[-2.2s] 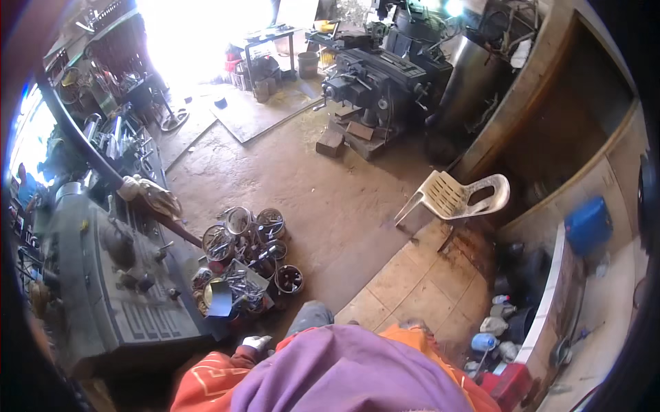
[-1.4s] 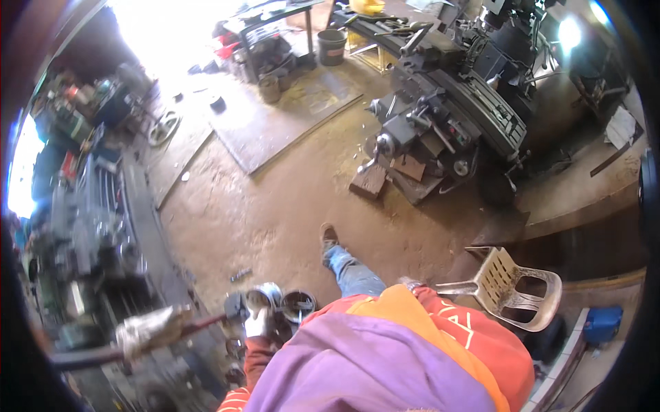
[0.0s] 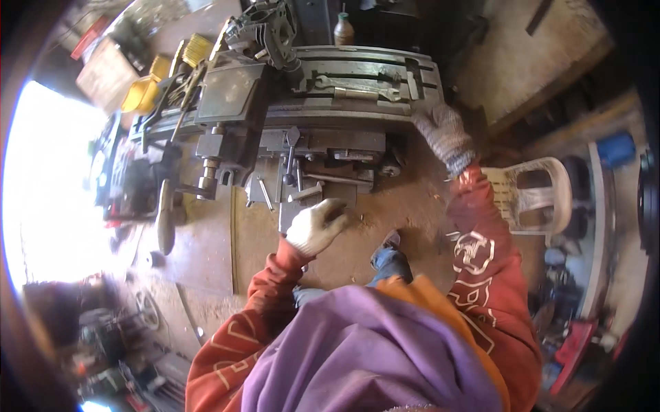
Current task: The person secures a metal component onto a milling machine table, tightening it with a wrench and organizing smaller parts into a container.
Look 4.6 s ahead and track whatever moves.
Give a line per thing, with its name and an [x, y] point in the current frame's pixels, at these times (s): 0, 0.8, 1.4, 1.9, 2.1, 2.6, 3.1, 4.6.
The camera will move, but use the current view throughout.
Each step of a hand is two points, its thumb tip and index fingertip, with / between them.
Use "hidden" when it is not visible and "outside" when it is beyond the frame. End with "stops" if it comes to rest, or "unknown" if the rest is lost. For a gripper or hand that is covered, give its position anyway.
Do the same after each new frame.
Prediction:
T-slot bolt with nut: [390, 76] [390, 76] [390, 76] [390, 76] [395, 73] [409, 66] [408, 64] [403, 67]
left hand: [347, 219]/[342, 203] [386, 96]/[362, 79] [383, 79]/[363, 62] [432, 105]/[421, 93] [439, 121]/[429, 111] [423, 117]/[414, 114] [392, 93]/[384, 90] [393, 92]/[386, 89]
right hand: [414, 118]/[415, 106] [391, 91]/[388, 78] [399, 90]/[381, 74] [421, 69]/[409, 59] [391, 87]/[377, 79] [409, 66]/[403, 63] [410, 56]/[405, 58] [404, 66]/[394, 67]

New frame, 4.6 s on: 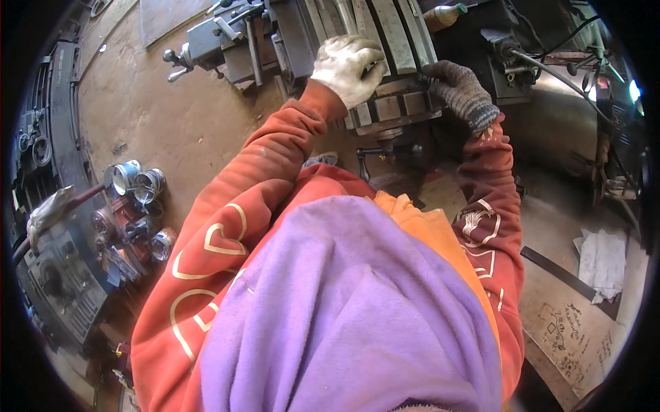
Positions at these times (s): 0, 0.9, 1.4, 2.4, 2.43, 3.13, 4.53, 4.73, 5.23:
slotted metal clamp plate: [225, 28] [225, 28] [225, 28] [217, 32] [214, 35] [392, 35] [391, 19] stops
T-slot bolt with nut: [424, 79] [422, 78] [419, 76] hidden hidden outside outside stops
left hand: [379, 65]/[379, 57] [381, 65]/[378, 58] [376, 65]/[374, 58] [235, 32]/[223, 43] [231, 36]/[222, 45] [385, 42]/[378, 38] [399, 44]/[378, 28] stops
right hand: [426, 83]/[422, 73] [425, 72]/[427, 71] [418, 70]/[419, 67] outside outside [395, 45]/[385, 39] outside outside outside

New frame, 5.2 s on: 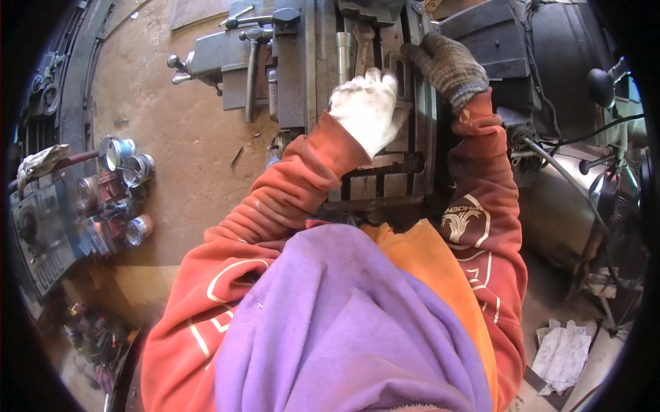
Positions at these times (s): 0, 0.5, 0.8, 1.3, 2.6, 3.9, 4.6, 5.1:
slotted metal clamp plate: [399, 82] [400, 82] [401, 83] [401, 79] [401, 78] [400, 109] stops
T-slot bolt with nut: [408, 49] [410, 45] [411, 49] [411, 42] [417, 52] [417, 52] [409, 46] [420, 8]
left hand: [401, 112]/[383, 90] [401, 112]/[384, 91] [402, 111]/[385, 91] [404, 114]/[386, 93] [403, 94]/[386, 73] [429, 28]/[428, 25] [421, 15]/[420, 19] [402, 51]/[393, 39]
right hand: [411, 50]/[419, 44] [412, 52]/[415, 38] [412, 52]/[414, 40] [411, 51]/[412, 37] [442, 65]/[446, 52] [390, 126]/[406, 129] stops

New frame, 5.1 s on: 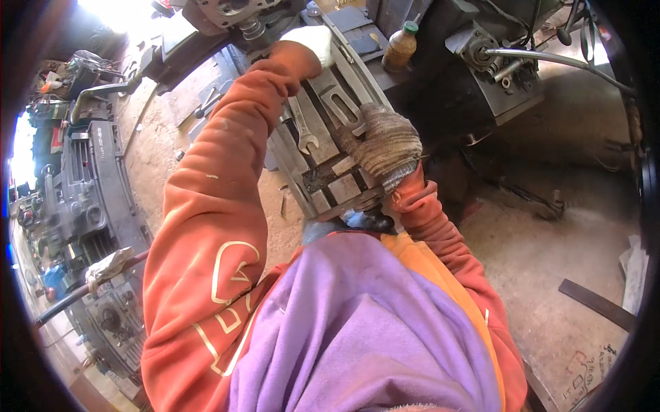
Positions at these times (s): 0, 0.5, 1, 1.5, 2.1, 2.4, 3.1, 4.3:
slotted metal clamp plate: [342, 107] [345, 89] [328, 45] [326, 42] [325, 42] [334, 64] [340, 131] [340, 195]
short bolt with round washer: hidden [271, 66] [296, 98] [296, 101] [296, 98] [291, 100] hidden hidden
left hand: [327, 55]/[317, 51] [260, 56]/[275, 53] [270, 92]/[290, 91] [276, 90]/[291, 98] [284, 103]/[289, 91] [279, 88]/[288, 81] [331, 46]/[324, 41] [303, 89]/[283, 80]
right hand: [342, 127]/[363, 122] [344, 108]/[364, 89] [321, 63]/[346, 51] [323, 59]/[342, 42] [324, 57]/[344, 42] [333, 87]/[351, 69] [348, 153]/[366, 138] [344, 212]/[358, 183]

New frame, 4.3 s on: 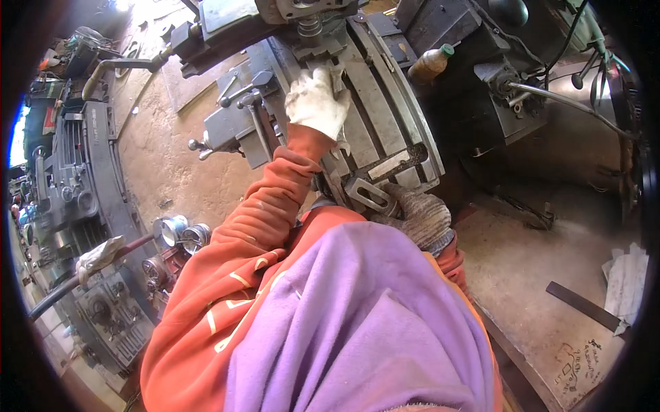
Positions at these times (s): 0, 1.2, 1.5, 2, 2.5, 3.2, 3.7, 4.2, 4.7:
left hand: [343, 92]/[322, 80] [324, 92]/[313, 78] [319, 91]/[308, 79] [323, 89]/[304, 78] [302, 66]/[277, 56] [299, 59]/[280, 49] [298, 59]/[280, 53] [308, 59]/[284, 54] [320, 38]/[292, 33]
right hand: [378, 214]/[390, 188] [343, 83]/[344, 77] [340, 92]/[349, 87] [366, 97]/[371, 93] [363, 91]/[372, 79] [308, 65]/[319, 60] [335, 91]/[348, 81] [315, 60]/[334, 54] [316, 56]/[332, 42]

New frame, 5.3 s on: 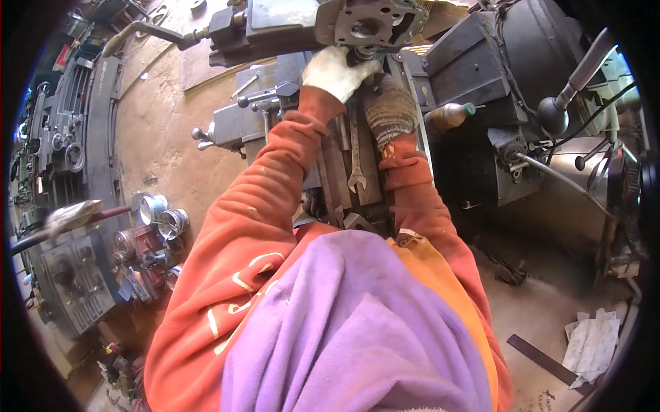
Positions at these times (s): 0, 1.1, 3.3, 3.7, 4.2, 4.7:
grey cast metal fixture block: [371, 68] [373, 51] hidden hidden hidden hidden
left hand: [374, 66]/[346, 57] [358, 62]/[332, 52] [373, 137]/[350, 131] [359, 134]/[346, 128] [355, 137]/[341, 131] [351, 136]/[338, 132]
right hand: [364, 86]/[373, 79] [380, 77]/[393, 61] [535, 194]/[534, 191] [553, 192]/[554, 185] [612, 205]/[612, 203] [616, 184]/[620, 171]

